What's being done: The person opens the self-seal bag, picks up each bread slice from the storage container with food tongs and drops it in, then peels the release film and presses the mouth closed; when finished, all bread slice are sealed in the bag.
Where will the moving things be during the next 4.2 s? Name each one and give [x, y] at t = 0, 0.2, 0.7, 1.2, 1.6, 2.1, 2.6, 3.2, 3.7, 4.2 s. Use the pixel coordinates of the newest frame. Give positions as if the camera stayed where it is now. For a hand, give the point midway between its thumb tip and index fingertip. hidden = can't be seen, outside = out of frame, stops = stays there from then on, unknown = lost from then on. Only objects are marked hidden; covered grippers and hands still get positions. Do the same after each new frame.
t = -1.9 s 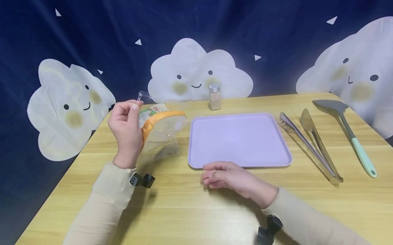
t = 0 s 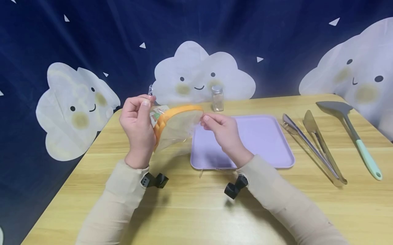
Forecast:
clear self-seal bag with bread slices: [177, 125] [178, 124] [183, 126] [189, 122] [189, 121] [188, 117] [190, 116] [188, 117] [191, 112] [194, 121]
left hand: [147, 101] [145, 102] [150, 103] [154, 99] [148, 98] [151, 94] [154, 93] [149, 95] [148, 95] [157, 95]
right hand: [202, 117] [203, 114] [203, 108] [208, 99] [219, 94] [220, 99] [216, 115] [219, 112] [227, 104] [221, 112]

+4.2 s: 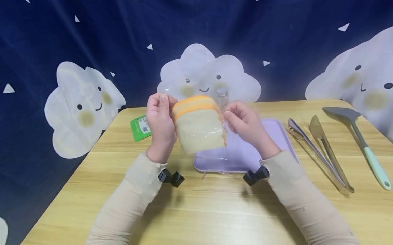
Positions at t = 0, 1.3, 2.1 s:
left hand: [164, 96] [157, 96] [173, 100]
right hand: [227, 114] [238, 111] [223, 107]

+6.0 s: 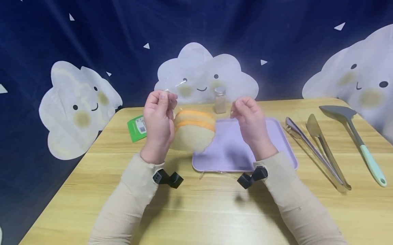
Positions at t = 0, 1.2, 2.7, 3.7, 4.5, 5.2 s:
clear self-seal bag with bread slices: [195, 127] [191, 130] [200, 138] [204, 141] stops
left hand: [164, 94] [156, 96] [158, 110] [160, 113] [166, 119] [173, 117]
right hand: [236, 104] [232, 105] [237, 102] [242, 104] [239, 109] [190, 112]

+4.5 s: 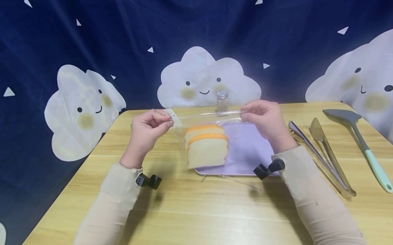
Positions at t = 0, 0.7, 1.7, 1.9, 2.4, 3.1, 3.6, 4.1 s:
clear self-seal bag with bread slices: [206, 144] [206, 145] [199, 148] [198, 148] [197, 148] [154, 158] [160, 155] [165, 155]
left hand: [169, 122] [175, 119] [172, 120] [169, 121] [160, 122] [113, 122] [137, 121] [149, 128]
right hand: [242, 111] [192, 114] [221, 131] [228, 132] [226, 122] [182, 132] [186, 129] [193, 134]

